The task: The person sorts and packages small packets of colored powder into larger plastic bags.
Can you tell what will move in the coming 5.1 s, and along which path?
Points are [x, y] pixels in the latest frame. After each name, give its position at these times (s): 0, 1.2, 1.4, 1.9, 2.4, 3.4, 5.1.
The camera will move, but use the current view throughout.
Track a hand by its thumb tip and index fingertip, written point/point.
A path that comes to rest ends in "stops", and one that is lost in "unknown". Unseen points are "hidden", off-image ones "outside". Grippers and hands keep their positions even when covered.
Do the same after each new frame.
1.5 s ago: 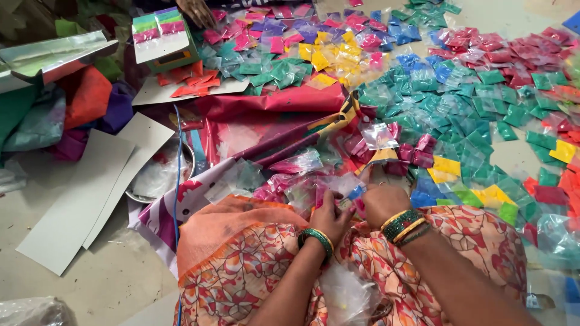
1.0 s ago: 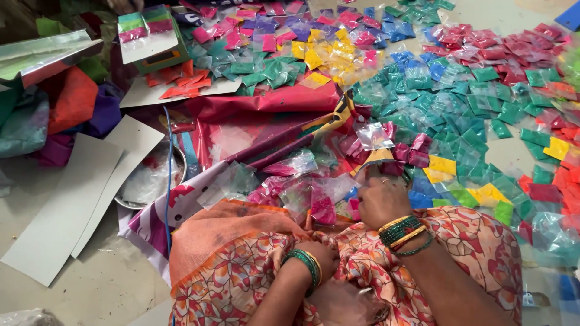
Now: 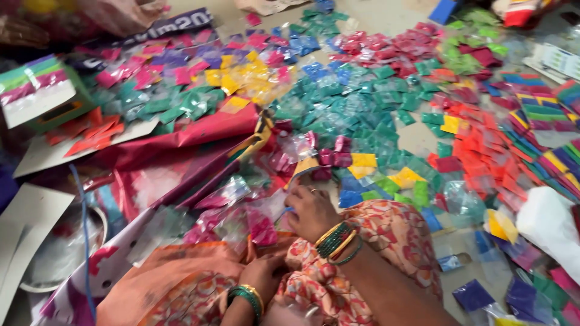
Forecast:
magenta powder packet in clear plastic: [262, 226] [268, 229] [269, 231] [274, 227] [271, 228] [268, 227] [262, 221]
small blue powder packet: [289, 211] hidden hidden [303, 202] stops
bunch of pink powder packets: hidden outside outside outside [565, 293] [539, 275] [417, 146]
left hand: [288, 271]/[288, 262] [270, 239]/[265, 229] [269, 240]/[263, 230] [267, 238]/[261, 229] [264, 239]/[258, 229] [262, 241]/[255, 229] [151, 213]/[145, 214]
right hand: [288, 215]/[288, 204] [283, 221]/[282, 212] [280, 221]/[281, 213] [419, 203]/[420, 185] [565, 313]/outside [540, 276]/[551, 274] [438, 125]/[431, 120]

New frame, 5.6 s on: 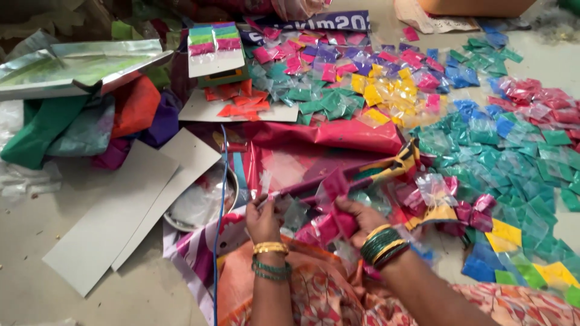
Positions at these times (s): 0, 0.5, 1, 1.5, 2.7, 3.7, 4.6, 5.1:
bunch of pink powder packets: [333, 208] outside hidden hidden hidden hidden hidden hidden
left hand: [270, 198]/[266, 196] [268, 200]/[267, 199] [265, 203]/[267, 206] [266, 202]/[268, 209] outside [308, 224]/[304, 224] [310, 219]/[295, 214] [305, 221]/[293, 214]
right hand: [339, 199]/[335, 199] outside [354, 243]/[346, 237] outside outside [431, 227]/[418, 221] [428, 211]/[418, 209] [438, 210]/[428, 207]

